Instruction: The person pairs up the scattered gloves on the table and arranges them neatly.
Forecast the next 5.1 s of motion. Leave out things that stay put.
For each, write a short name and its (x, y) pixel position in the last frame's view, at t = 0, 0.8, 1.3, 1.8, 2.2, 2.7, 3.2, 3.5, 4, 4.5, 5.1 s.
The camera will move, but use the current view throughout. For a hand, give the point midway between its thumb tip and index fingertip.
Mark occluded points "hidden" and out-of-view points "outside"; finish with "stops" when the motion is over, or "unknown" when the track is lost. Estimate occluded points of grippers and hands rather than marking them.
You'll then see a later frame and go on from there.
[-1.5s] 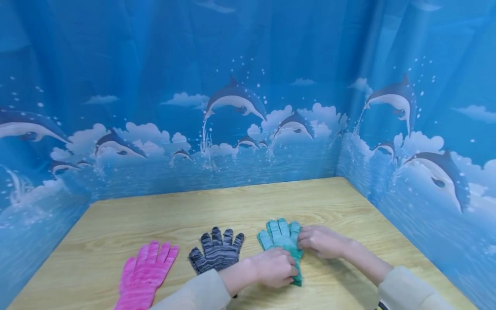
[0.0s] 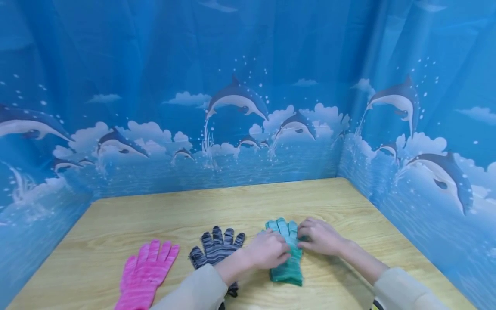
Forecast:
left hand: (287, 256) (267, 226) (266, 223) (264, 224) (263, 223) (256, 234) (259, 236) (260, 235) (258, 237) (264, 247) (262, 250)
right hand: (297, 243) (283, 240) (283, 240) (279, 239) (278, 240) (274, 241) (272, 243) (272, 244) (272, 243) (274, 244) (270, 241)

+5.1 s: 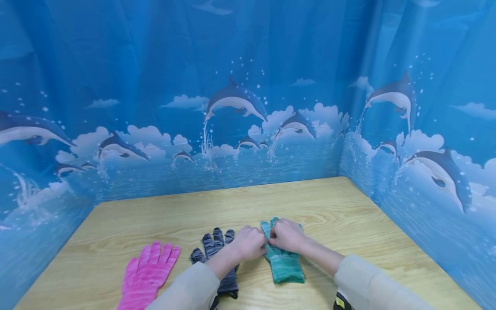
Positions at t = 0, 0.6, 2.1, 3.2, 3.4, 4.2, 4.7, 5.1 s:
left hand: (262, 251) (261, 251) (268, 252) (268, 252) (268, 252) (270, 250) (282, 239) (282, 241)
right hand: (270, 242) (269, 238) (276, 237) (272, 227) (272, 229) (277, 225) (285, 231) (285, 228)

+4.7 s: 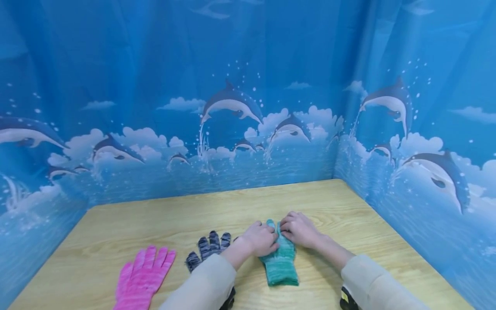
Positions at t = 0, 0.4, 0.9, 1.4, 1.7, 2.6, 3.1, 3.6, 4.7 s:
left hand: (278, 241) (278, 243) (287, 248) (287, 250) (294, 260) (296, 273) (292, 287) (292, 292) (287, 288)
right hand: (281, 233) (281, 230) (292, 230) (292, 230) (290, 234) (289, 237) (282, 244) (282, 245) (292, 247)

